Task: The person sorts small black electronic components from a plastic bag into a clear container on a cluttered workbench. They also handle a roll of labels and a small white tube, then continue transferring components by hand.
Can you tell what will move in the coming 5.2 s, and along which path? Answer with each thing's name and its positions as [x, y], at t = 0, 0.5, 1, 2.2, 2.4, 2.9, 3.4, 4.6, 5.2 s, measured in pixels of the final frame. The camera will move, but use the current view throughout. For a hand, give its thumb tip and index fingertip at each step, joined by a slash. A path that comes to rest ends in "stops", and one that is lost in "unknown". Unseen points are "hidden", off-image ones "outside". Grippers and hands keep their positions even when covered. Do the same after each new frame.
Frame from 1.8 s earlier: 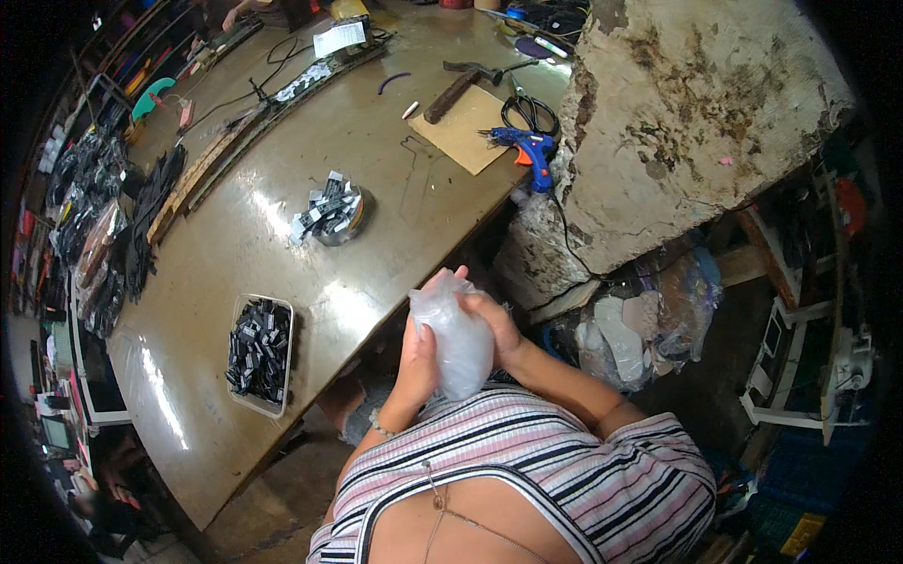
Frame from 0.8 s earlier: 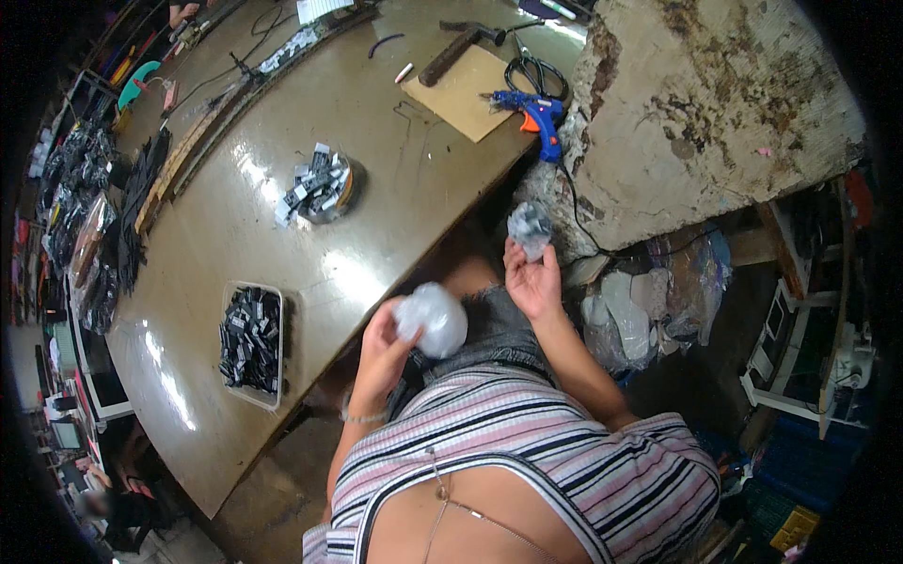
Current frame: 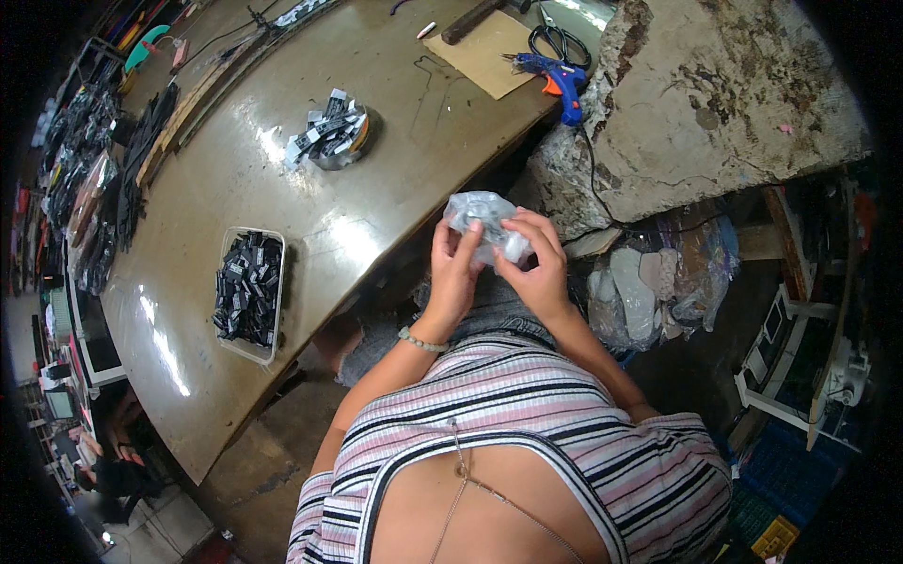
small clear plastic bottle: hidden hidden hidden hidden [553, 133] [542, 154] [547, 142] hidden hidden
left hand: [460, 222]/[469, 208] [472, 216]/[471, 201] [467, 210]/[473, 201] [434, 264]/[449, 261] [426, 266]/[441, 261] [426, 271]/[439, 268] [425, 270]/[439, 269] [429, 274]/[440, 270] [445, 286]/[454, 270]
right hand: [500, 256]/[506, 224] [506, 252]/[509, 198] [494, 240]/[501, 196] [534, 137]/[541, 111] [539, 136]/[542, 117] [532, 153]/[560, 142] [538, 157]/[558, 153] [553, 109]/[535, 103] [517, 177]/[518, 163]

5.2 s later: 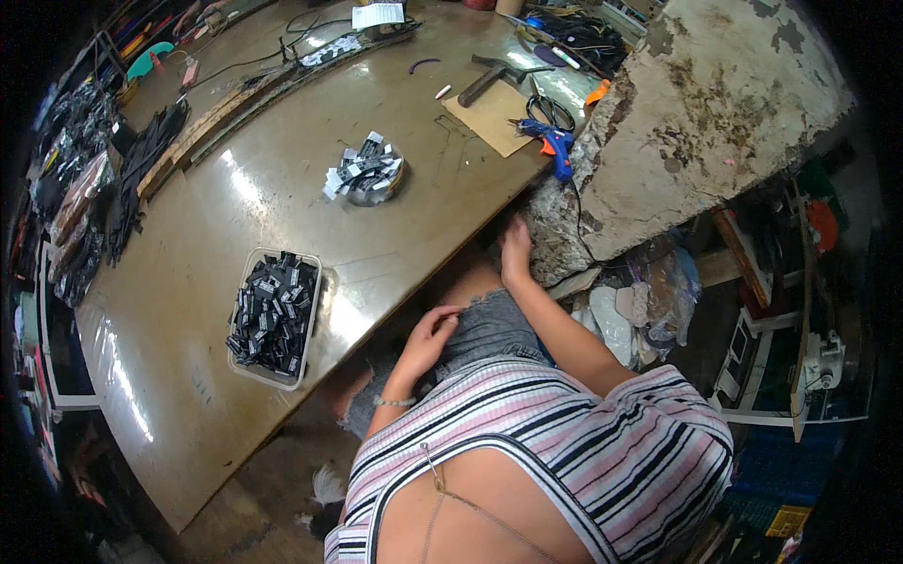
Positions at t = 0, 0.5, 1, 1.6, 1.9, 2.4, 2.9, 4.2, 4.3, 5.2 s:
small black label: hidden hidden hidden [229, 322] [229, 322] [221, 299] hidden hidden hidden hidden
left hand: [455, 321]/[461, 308] [607, 487]/[638, 407] [495, 475]/outside outside/[401, 532] outside/[363, 539] outside [274, 354]/[248, 346] [286, 350]/[272, 344] [282, 353]/[267, 347] [274, 343]/[258, 337]
right hand: [505, 229]/[505, 217] [465, 275]/[457, 283] [311, 265]/[294, 254] [291, 326]/[272, 331] [232, 301]/[226, 298] [233, 296]/[230, 288] [281, 312]/[257, 305] [281, 279]/[264, 280] [281, 281]/[265, 281] [273, 252]/[258, 255]

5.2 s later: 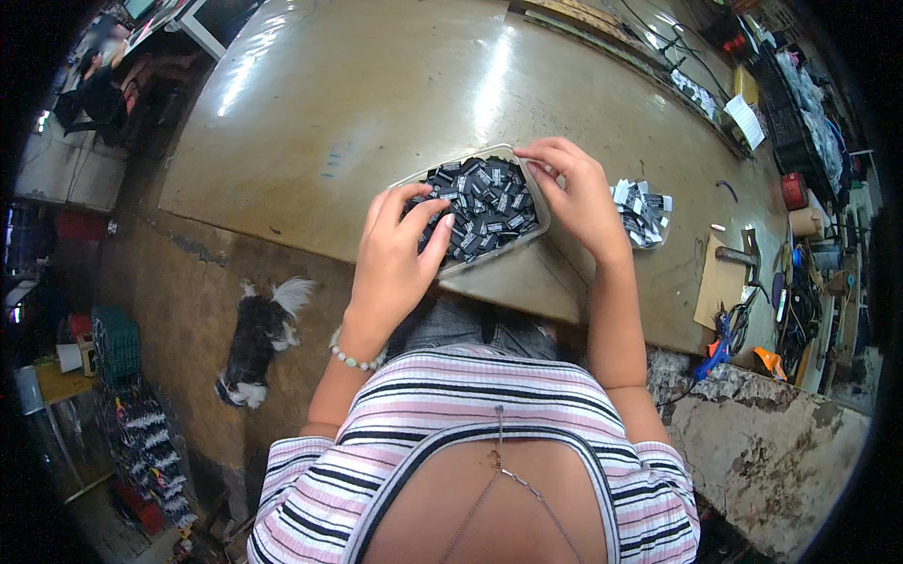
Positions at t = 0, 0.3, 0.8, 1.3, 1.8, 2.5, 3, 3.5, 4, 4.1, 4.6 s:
clear rectangular container of black labels: [473, 210] [449, 211] [459, 208] [448, 210] [440, 210] [438, 211] [481, 202] [695, 151] [723, 169] stops
left hand: [450, 226]/[444, 205] [485, 236]/[484, 211] [495, 219]/[498, 176] [432, 251]/[433, 226] [392, 241]/[397, 219] [418, 221]/[412, 178] [473, 220]/[474, 144] [456, 235]/[463, 186] [480, 241]/[480, 213] [481, 241]/[481, 213] [588, 195]/[604, 167]
right hand: [530, 170]/[518, 154] [525, 187]/[512, 169] [535, 199]/[531, 182] [470, 229]/[454, 209] [477, 237]/[463, 219] [463, 203]/[451, 188] [523, 179]/[517, 174] [720, 178]/[715, 176] [627, 164]/[630, 145] [602, 147]/[601, 129] [684, 142]/[681, 125]

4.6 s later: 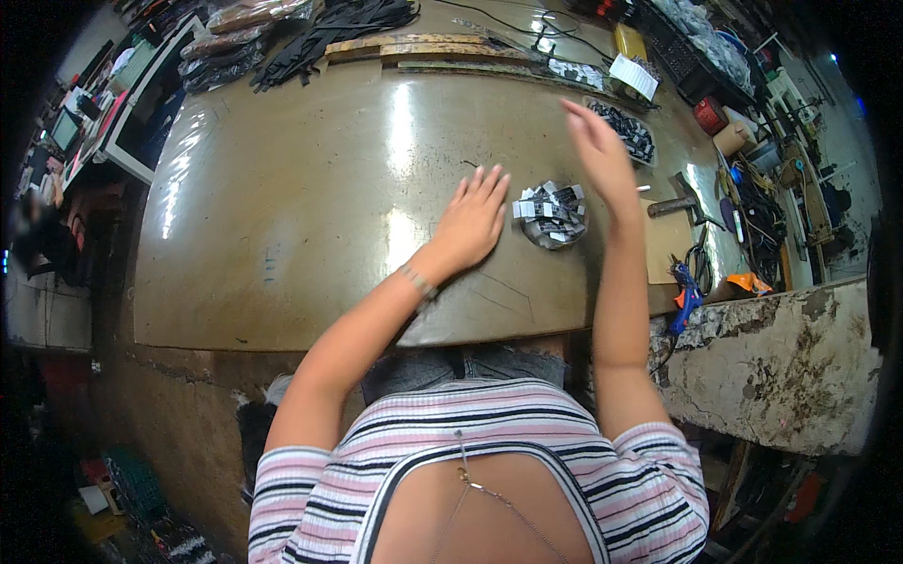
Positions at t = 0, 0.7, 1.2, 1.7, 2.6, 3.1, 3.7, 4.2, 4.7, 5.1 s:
left hand: [502, 215]/[508, 183] [258, 214]/[238, 205] [314, 224]/[270, 196] [260, 158]/[248, 146] [269, 445]/[268, 446] [167, 258]/[148, 243] [532, 133]/[535, 133] [545, 138]/[545, 145] [578, 131]/[577, 136] [565, 122]/[565, 131]
right hand: [571, 129]/[564, 114] [581, 220]/[581, 208] [587, 219]/[587, 209] [584, 226]/[585, 217] [625, 265]/[630, 257] [657, 243]/[659, 241] [602, 129]/[590, 119] [572, 91]/[576, 83] [552, 87]/[548, 82] [569, 78]/[582, 69]

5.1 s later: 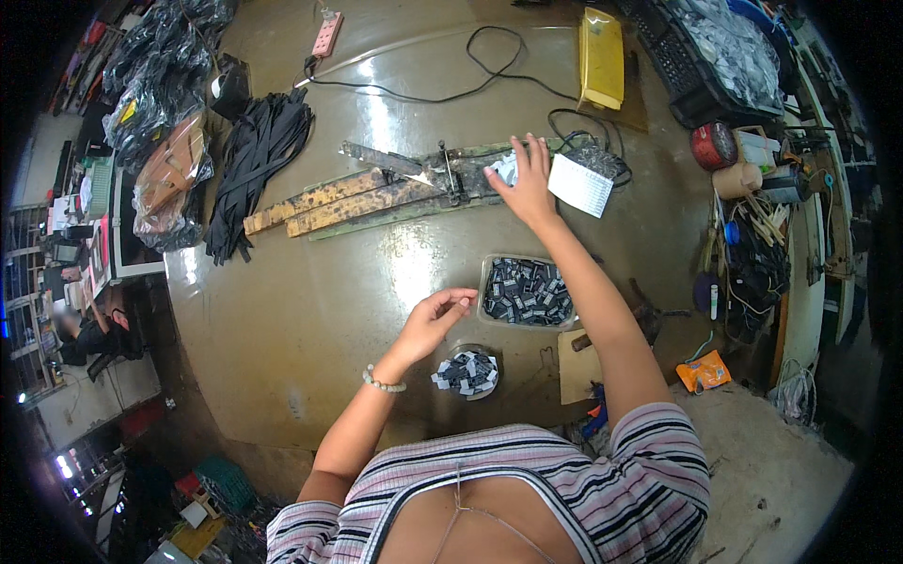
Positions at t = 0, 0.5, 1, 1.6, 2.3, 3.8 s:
bunch of white label scraps: [505, 171] [501, 166] hidden hidden hidden [397, 356]
left hand: [466, 304]/[475, 295] [480, 295]/[493, 292] [482, 258]/[496, 256] [482, 227]/[501, 228] [429, 265]/[455, 248] [375, 302]/[373, 330]
right hand: [500, 165]/[518, 143] [492, 181]/[487, 163] [496, 191]/[503, 185] [500, 168]/[507, 184] [428, 310]/[426, 295] [589, 128]/[588, 131]

